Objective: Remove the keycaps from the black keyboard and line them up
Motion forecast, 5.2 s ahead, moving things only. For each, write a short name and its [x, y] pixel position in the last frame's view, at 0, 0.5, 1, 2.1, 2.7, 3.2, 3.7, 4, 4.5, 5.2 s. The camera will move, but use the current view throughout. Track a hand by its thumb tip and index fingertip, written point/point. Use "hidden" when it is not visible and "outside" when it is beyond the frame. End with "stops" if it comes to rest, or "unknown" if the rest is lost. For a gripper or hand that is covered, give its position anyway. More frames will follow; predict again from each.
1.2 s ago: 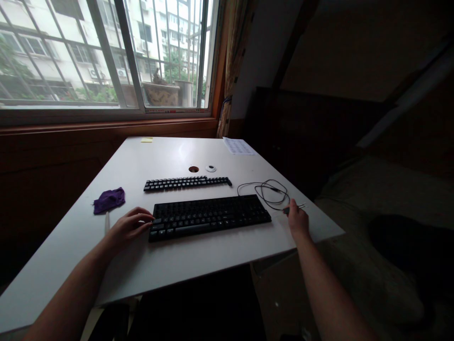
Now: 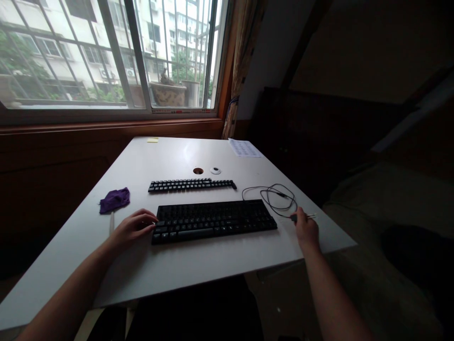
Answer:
keycap puller with black handle: [299, 218] [299, 218] hidden [170, 203] [161, 209] [159, 209] [155, 218] [160, 209] [161, 206] [167, 202]
left hand: [155, 226]/[157, 225] [155, 209]/[157, 207] [156, 210]/[161, 207] [156, 211]/[160, 208] [156, 213]/[159, 210] [156, 213]/[156, 212] [155, 212]/[159, 209] [154, 212]/[157, 211] [156, 211]/[157, 211] [157, 210]/[160, 208]

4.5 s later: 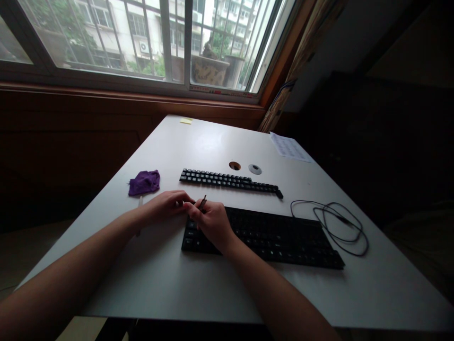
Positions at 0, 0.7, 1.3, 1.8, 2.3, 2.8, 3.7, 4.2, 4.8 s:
keycap puller with black handle: [200, 207] [206, 202] [213, 199] [211, 201] [204, 214] [212, 201] [212, 198] [211, 199] [225, 196]
wide black keycap: hidden [194, 215] [193, 205] [190, 206] [191, 212] [190, 203] [190, 198] [191, 202] [190, 189]
left hand: [188, 207]/[189, 206] [190, 206]/[193, 204] [192, 213]/[197, 198] [192, 212]/[192, 207] [191, 216]/[191, 213] [193, 210]/[192, 206] [192, 205]/[195, 198] [192, 209]/[191, 206] [189, 194]/[195, 191]
right hand: [187, 205]/[194, 220] [203, 193]/[200, 209] [214, 188]/[205, 199] [212, 192]/[203, 202] [203, 204]/[198, 213] [219, 190]/[207, 199] [219, 187]/[207, 193] [215, 188]/[210, 204] [235, 189]/[220, 192]

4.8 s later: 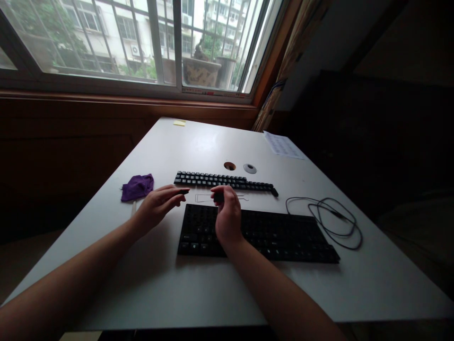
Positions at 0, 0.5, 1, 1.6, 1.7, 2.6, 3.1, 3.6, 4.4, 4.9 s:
keycap puller with black handle: [219, 197] [213, 198] [206, 204] [214, 204] [212, 203] [208, 205] [213, 202] stops
wide black keycap: [184, 191] [185, 194] [185, 202] [178, 200] [177, 200] [183, 201] [175, 190] [174, 190] [176, 186] [176, 186]
left hand: [182, 197]/[189, 194] [183, 198]/[183, 209] [188, 211]/[187, 208] [185, 209]/[189, 196] [185, 208]/[189, 195] [183, 206]/[185, 197] [175, 195]/[176, 189] stops
right hand: [228, 190]/[213, 194] [209, 193]/[202, 196] [192, 202]/[191, 202] [201, 196]/[196, 201] [200, 196]/[196, 202] [191, 202]/[191, 204] [200, 194]/[196, 196] stops

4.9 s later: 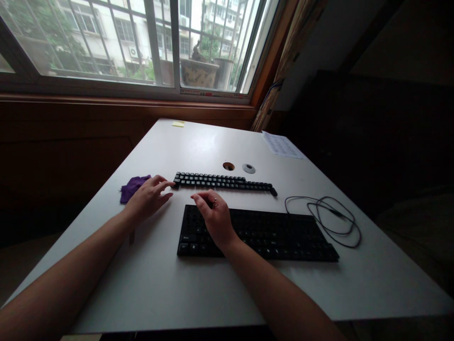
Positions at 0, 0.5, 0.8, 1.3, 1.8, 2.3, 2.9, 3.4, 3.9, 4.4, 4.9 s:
keycap puller with black handle: [209, 202] [210, 202] [210, 202] [209, 202] [209, 202] [209, 204] [208, 205] [206, 206] [200, 203] [191, 200] [191, 201]
wide black keycap: [175, 187] [175, 187] [176, 188] [174, 193] [172, 194] [172, 192] [172, 193] [172, 194] [171, 196] [174, 191] [176, 187]
left hand: [171, 195]/[175, 187] [172, 195]/[175, 186] [172, 196]/[175, 189] [173, 195]/[177, 190] [172, 196]/[174, 193] [172, 195]/[177, 190] [174, 196]/[172, 195] [172, 197]/[173, 194] [173, 199]/[172, 198] [172, 193]/[172, 190] [173, 189]/[173, 186]
right hand: [196, 197]/[193, 200] [196, 197]/[193, 199] [196, 197]/[193, 200] [196, 196]/[193, 199] [196, 197]/[193, 200] [195, 198]/[191, 200] [194, 198]/[191, 201] [194, 199]/[191, 202] [188, 203]/[187, 204] [186, 197]/[180, 194] [190, 198]/[182, 192]

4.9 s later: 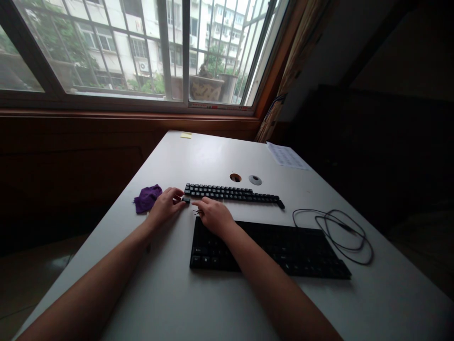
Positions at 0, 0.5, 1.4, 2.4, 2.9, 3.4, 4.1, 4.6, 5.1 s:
left hand: [185, 201]/[184, 197] [186, 200]/[184, 198] [186, 200]/[183, 197] [188, 204]/[189, 192] [188, 204]/[189, 192] [187, 204]/[189, 193] [188, 202]/[188, 191] [181, 195]/[185, 186] [185, 194]/[189, 187]

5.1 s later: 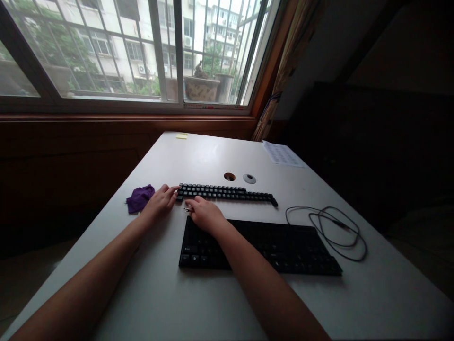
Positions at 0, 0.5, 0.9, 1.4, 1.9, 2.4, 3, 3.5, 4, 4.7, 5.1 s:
left hand: [177, 194]/[182, 187] [178, 194]/[182, 188] [179, 196]/[182, 189] [176, 201]/[178, 190] [175, 202]/[178, 191] [175, 201]/[179, 191] [176, 201]/[180, 191] stops

